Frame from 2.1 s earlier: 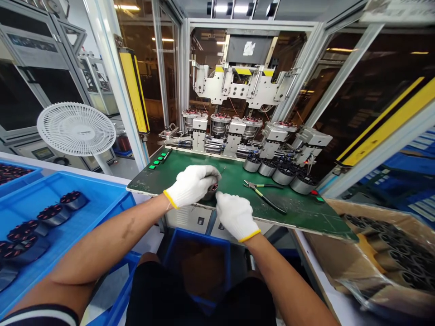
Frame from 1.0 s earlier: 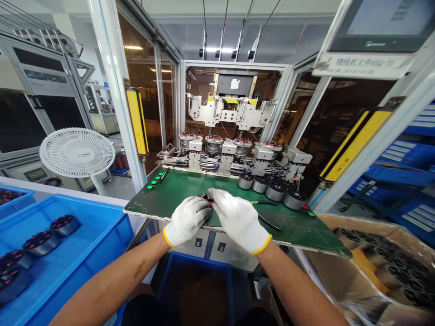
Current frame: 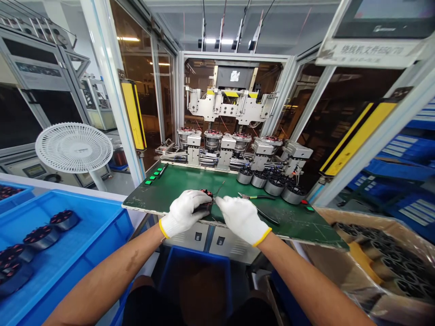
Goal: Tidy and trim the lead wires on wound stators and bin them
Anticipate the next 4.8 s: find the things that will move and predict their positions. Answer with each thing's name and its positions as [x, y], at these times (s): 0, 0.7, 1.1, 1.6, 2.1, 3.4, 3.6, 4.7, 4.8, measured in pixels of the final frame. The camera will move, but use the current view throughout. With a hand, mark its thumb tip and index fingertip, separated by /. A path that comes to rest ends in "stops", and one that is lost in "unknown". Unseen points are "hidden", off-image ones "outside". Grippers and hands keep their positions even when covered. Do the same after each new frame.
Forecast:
left hand: [209, 210]/[212, 201] [208, 213]/[212, 199] [211, 210]/[210, 202] [209, 214]/[211, 190] [207, 209]/[204, 190] stops
right hand: [225, 206]/[219, 202] [220, 202]/[219, 200] [218, 212]/[218, 214] [185, 261]/[178, 241] [210, 205]/[212, 199] [213, 209]/[210, 198] [211, 206]/[212, 212] [213, 208]/[211, 204] [216, 211]/[211, 198]

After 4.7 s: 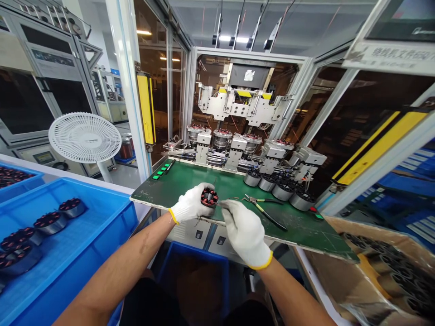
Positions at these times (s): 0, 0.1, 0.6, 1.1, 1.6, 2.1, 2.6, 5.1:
copper-wound stator: [209, 200] [209, 200] [207, 201] [207, 201] [207, 201] [205, 202] [161, 240] [185, 286]
left hand: [212, 212]/[212, 190] [211, 212]/[213, 190] [205, 214]/[215, 193] [200, 215]/[212, 184] [214, 210]/[206, 191] [210, 211]/[206, 196] [166, 246]/[168, 226] [183, 311]/[190, 276]
right hand: [223, 209]/[219, 205] [224, 212]/[220, 199] [213, 216]/[208, 218] [214, 219]/[209, 219] [220, 199]/[211, 192] [220, 201]/[213, 193] [196, 257]/[192, 261] unknown

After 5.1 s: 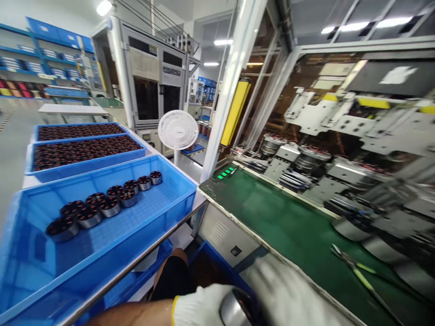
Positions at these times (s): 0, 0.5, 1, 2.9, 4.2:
copper-wound stator: [236, 310] [216, 291] [223, 302] [214, 317] outside
green and black wire cutters: [360, 272] [353, 269] [362, 316] outside outside
left hand: outside/[241, 302] [212, 306]/[224, 289] [217, 321]/[234, 300] outside/[224, 287] outside/[226, 316]

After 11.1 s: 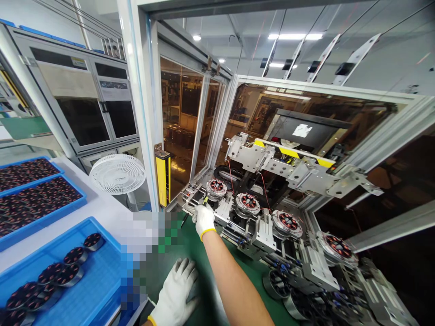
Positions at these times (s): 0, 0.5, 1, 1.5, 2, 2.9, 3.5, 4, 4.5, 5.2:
green and black wire cutters: [205, 202] [179, 257] [240, 227] [240, 225] [240, 224] [238, 229] [285, 256] [284, 250] [283, 249] [355, 295]
right hand: [196, 205]/[197, 201] [182, 271]/[178, 243] [230, 235]/[232, 231] [231, 232]/[233, 228] [231, 232]/[235, 230] [231, 242]/[232, 234] [277, 266]/[277, 255] [274, 258]/[275, 248] [273, 256]/[275, 248] [346, 305]/[341, 288]

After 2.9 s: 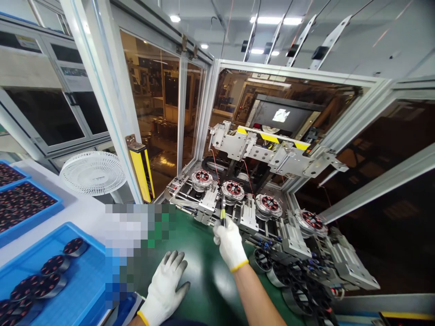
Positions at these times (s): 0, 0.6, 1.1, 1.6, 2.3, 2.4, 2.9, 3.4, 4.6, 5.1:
green and black wire cutters: [223, 216] [267, 235] [266, 229] [266, 228] [324, 259] [320, 258] [319, 253] [317, 253] [316, 251] [260, 302]
right hand: [217, 228]/[218, 220] [260, 244]/[260, 235] [257, 237]/[259, 228] [257, 235]/[258, 229] [317, 268]/[314, 255] [315, 267]/[310, 252] [314, 265]/[305, 246] [310, 264]/[303, 247] [310, 262]/[306, 251] [272, 325]/[266, 296]

